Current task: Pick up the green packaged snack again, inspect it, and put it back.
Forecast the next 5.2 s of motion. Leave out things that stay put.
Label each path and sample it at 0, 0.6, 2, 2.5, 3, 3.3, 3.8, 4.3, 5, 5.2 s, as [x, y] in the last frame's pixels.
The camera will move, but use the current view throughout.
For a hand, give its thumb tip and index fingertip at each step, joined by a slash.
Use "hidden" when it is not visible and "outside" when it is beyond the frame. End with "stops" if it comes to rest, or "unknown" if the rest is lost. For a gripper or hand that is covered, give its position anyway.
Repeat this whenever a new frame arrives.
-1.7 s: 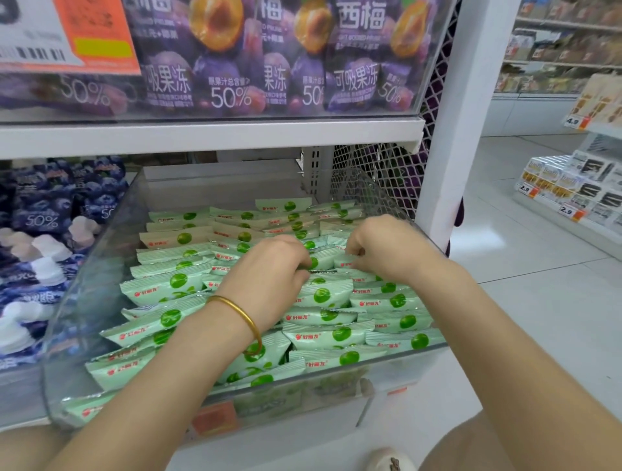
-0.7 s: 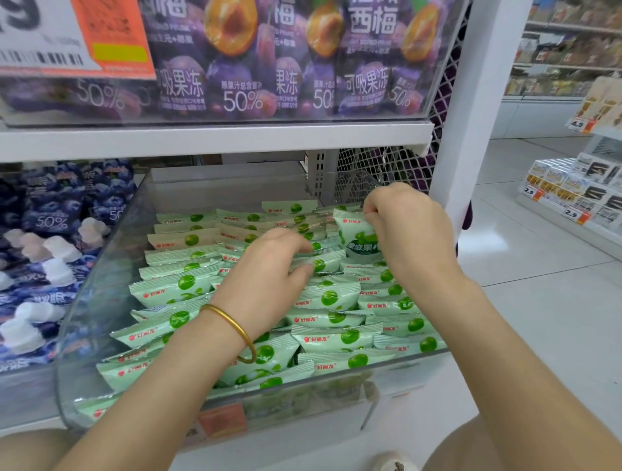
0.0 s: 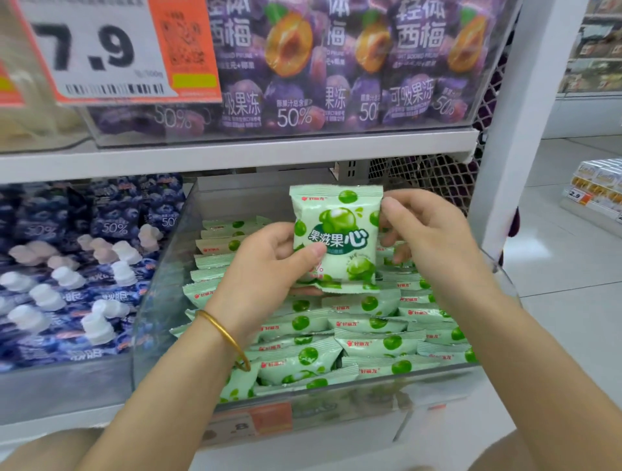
green candy packet: [336, 238] [342, 238] [327, 224] [337, 238] [338, 238] [336, 235] [368, 228] [408, 232] [385, 252] [384, 251]
left hand: [323, 247]/[330, 234] [327, 291]/[329, 229] [309, 235]/[321, 228] [328, 268]/[321, 240] [328, 268]/[326, 239] [312, 238]/[305, 224] [328, 222]/[342, 227] [369, 259]/[378, 253] [365, 261]/[364, 265] [366, 260]/[365, 265]
right hand: [383, 200]/[372, 202] [359, 209]/[345, 221] [365, 202]/[359, 198] [361, 215]/[357, 211] [362, 213]/[358, 210] [364, 217]/[361, 216] [384, 234]/[389, 217] [412, 221]/[405, 206] [405, 258]/[390, 254] [418, 253]/[391, 241]

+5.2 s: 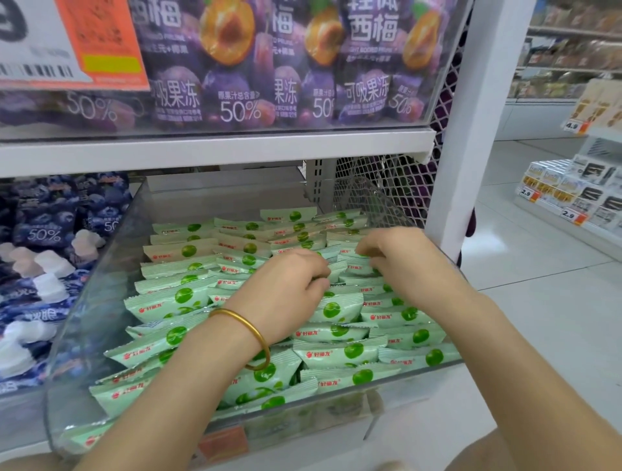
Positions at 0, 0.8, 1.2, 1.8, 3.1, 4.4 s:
green candy packet: hidden [343, 239] [350, 221] [295, 243] [295, 241] [295, 233]
left hand: [329, 264]/[328, 268] [324, 257]/[331, 256] [324, 250]/[314, 209] [293, 265]/[297, 246] [285, 305]/[285, 239] [280, 278]/[257, 216]
right hand: [382, 254]/[355, 242] [382, 242]/[363, 242] [379, 200]/[372, 202] [325, 210]/[314, 227] [322, 203]/[310, 219] [326, 203]/[312, 215]

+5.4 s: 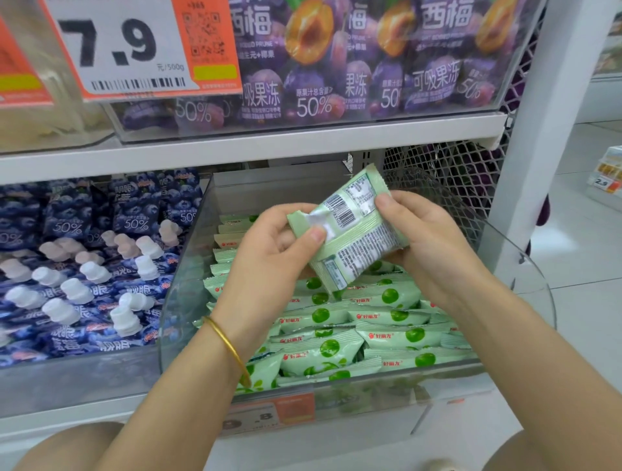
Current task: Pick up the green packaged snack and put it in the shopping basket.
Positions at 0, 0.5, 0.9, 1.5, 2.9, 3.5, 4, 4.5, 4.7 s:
green candy packet: [348, 229] [350, 234] [350, 232] [353, 228] [396, 232] hidden hidden hidden hidden
green candy packet: hidden hidden hidden hidden hidden hidden [399, 222] [389, 220] [375, 238]
left hand: [319, 231]/[326, 212] [316, 233]/[307, 228] [318, 232]/[309, 232] [336, 228]/[316, 212] [370, 249]/[370, 248] [373, 252]/[371, 244] [369, 248]/[371, 234] [381, 233]/[367, 185] [379, 217]/[386, 195]
right hand: [371, 198]/[359, 203] [375, 199]/[367, 206] [376, 201]/[370, 207] [383, 201]/[374, 210] [429, 230]/[420, 231] [389, 249]/[391, 254] [434, 216]/[407, 205] [418, 203]/[413, 207] [387, 191]/[383, 193]

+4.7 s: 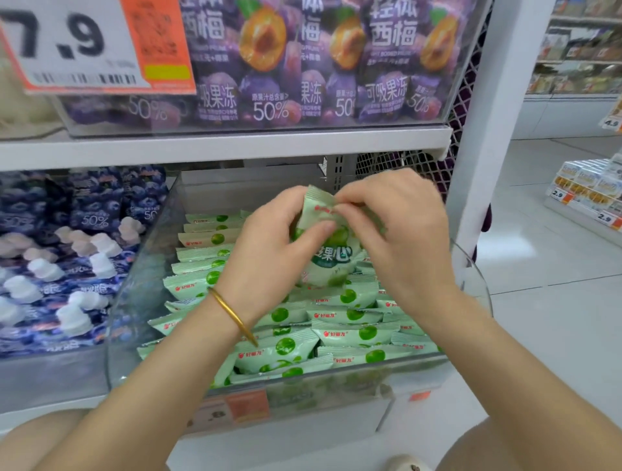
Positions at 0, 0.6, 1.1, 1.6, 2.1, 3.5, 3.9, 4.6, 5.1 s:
green candy packet: [328, 240] [277, 269] [263, 289] [118, 326] outside hidden hidden hidden hidden
left hand: [335, 221]/[341, 199] [267, 233]/[282, 230] [242, 250]/[256, 240] [123, 315]/[143, 281] outside unknown
right hand: [341, 196]/[338, 198] [298, 245]/[306, 216] [272, 276]/[277, 256] [143, 308]/[136, 312] outside unknown

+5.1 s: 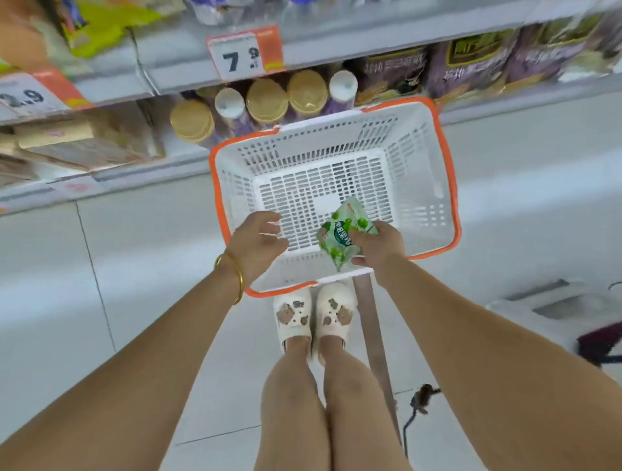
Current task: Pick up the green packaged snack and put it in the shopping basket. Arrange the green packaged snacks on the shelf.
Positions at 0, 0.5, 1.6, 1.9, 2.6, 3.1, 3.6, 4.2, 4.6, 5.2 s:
green candy packet: [345, 233] [317, 201] hidden hidden hidden hidden hidden hidden hidden hidden
left hand: [285, 240]/[281, 216] [286, 225]/[282, 208] outside outside outside outside outside outside outside outside
right hand: [349, 232]/[354, 229] [328, 218]/[339, 211] outside outside outside outside outside outside outside outside

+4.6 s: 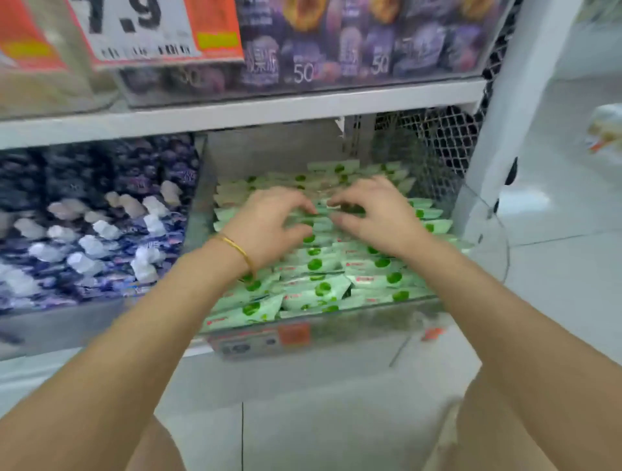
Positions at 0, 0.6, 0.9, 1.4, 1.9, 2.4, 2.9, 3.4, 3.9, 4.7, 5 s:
green candy packet: hidden [372, 181] [374, 177] [333, 201] [313, 198] [328, 185] [302, 172] [319, 197] [328, 193] [347, 180] [386, 163]
left hand: [310, 227]/[313, 209] [350, 213]/[350, 194] [350, 209]/[349, 187] [323, 186]/[328, 178] [300, 200]/[301, 180] [323, 197]/[302, 169] [315, 191]/[313, 186] [297, 203]/[311, 199] [302, 220]/[308, 186] [324, 200]/[338, 171] [364, 183]/[371, 151]
right hand: [327, 214]/[324, 202] [396, 181]/[382, 173] [408, 175]/[392, 170] [343, 162]/[336, 158] [328, 169]/[326, 178] [346, 167]/[347, 174] [340, 160]/[334, 177] [336, 176]/[332, 172] [350, 177]/[347, 172] [395, 167]/[383, 169] [393, 168]/[397, 156]

